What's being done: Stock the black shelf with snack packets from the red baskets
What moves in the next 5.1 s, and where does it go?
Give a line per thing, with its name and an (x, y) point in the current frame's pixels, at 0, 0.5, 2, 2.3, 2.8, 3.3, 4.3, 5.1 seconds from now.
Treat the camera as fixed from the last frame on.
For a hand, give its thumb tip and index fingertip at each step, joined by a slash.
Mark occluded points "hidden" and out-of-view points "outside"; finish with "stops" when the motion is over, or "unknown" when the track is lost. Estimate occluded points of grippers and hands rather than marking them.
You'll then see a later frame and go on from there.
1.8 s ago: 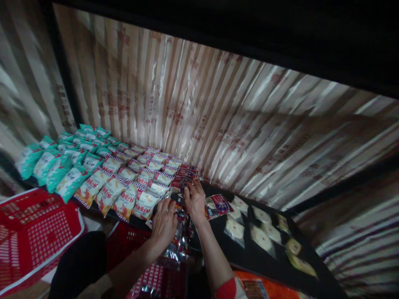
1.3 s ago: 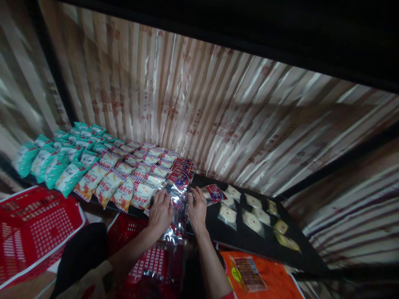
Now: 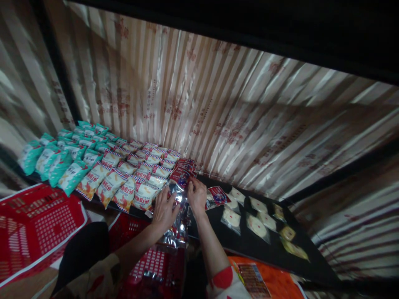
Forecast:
red and silver foil snack packet: (214, 197) (214, 197) (213, 198) (212, 197) (212, 221) (211, 226) (217, 230) (173, 197)
left hand: (176, 204)/(176, 193) (174, 201)/(174, 190) (193, 226)/(197, 212) (207, 239)/(208, 223) (205, 251)/(208, 235) (206, 265)/(210, 242) (205, 258)/(216, 241) (161, 215)/(173, 202)
right hand: (192, 182)/(188, 178) (175, 179)/(174, 173) (206, 202)/(204, 196) (201, 209)/(202, 200) (208, 242)/(203, 231) (216, 240)/(221, 233) (221, 248)/(239, 224) (178, 201)/(184, 186)

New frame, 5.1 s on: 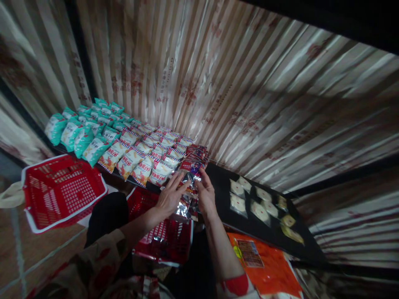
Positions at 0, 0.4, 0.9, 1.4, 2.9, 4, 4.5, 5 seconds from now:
red and silver foil snack packet: (190, 178) (194, 179) (202, 220) (188, 188) (183, 178) (189, 178) stops
left hand: (178, 191)/(189, 182) (182, 196)/(193, 188) (187, 241)/(201, 228) (170, 204)/(181, 193) (177, 198)/(178, 183) (185, 192)/(184, 176) (186, 190)/(185, 176) (186, 187)/(183, 173)
right hand: (196, 181)/(200, 169) (201, 178)/(211, 173) (206, 222)/(208, 216) (192, 187)/(194, 184) (186, 177)/(188, 169) (194, 168)/(195, 158) (188, 159)/(187, 155) (186, 157)/(187, 155)

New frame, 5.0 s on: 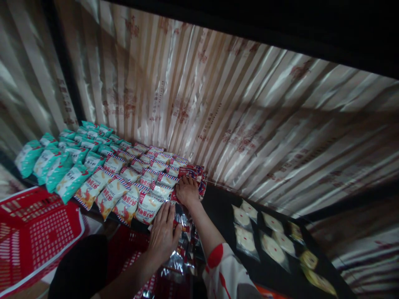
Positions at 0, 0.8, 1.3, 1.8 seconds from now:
right hand: (178, 184)/(179, 179) (176, 181)/(178, 178) (177, 180)/(179, 178) (189, 181)/(188, 176)

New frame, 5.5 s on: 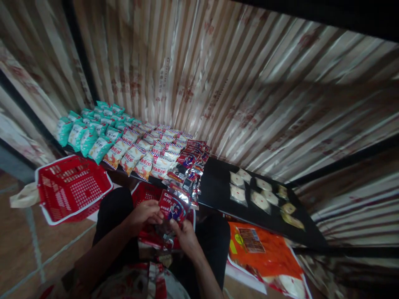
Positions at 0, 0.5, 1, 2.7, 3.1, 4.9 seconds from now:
red and silver foil snack packet: (170, 216) (187, 201) (189, 180) (221, 140) (220, 139) hidden
left hand: (163, 208)/(160, 209) (179, 200)/(176, 202) (182, 190)/(181, 179) (206, 152)/(201, 147) stops
right hand: (172, 220)/(167, 223) (193, 196)/(188, 194) (196, 176)/(197, 173) (227, 139)/(225, 140) (225, 137)/(224, 139) unknown

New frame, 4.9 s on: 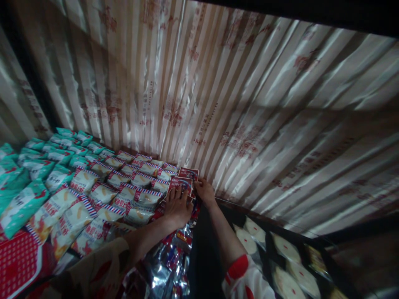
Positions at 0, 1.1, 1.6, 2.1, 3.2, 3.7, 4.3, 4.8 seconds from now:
left hand: (192, 202)/(187, 190) (193, 201)/(185, 188) (206, 230)/(203, 215) outside outside unknown

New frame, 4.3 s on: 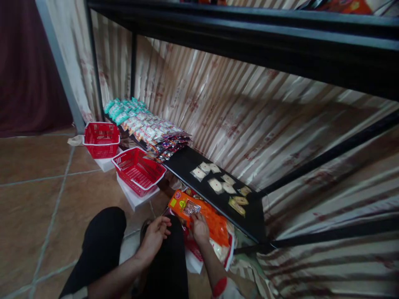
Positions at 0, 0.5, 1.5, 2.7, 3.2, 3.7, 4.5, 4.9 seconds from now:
orange snack stick packet: (192, 212) (193, 215) (194, 185) (179, 169) (184, 159) (189, 154) (193, 148) (192, 147)
left hand: (168, 222)/(169, 223) (182, 231)/(183, 233) (166, 220)/(168, 218) (177, 163)/(178, 164) (179, 159)/(181, 157) (185, 156)/(185, 154) (189, 155)/(189, 152) (189, 156)/(188, 152)
right hand: (192, 224)/(190, 215) (198, 220)/(194, 223) (203, 194)/(202, 195) (187, 170)/(187, 173) (189, 159)/(190, 162) (193, 158)/(194, 158) (194, 154)/(197, 153) (194, 154)/(195, 151)

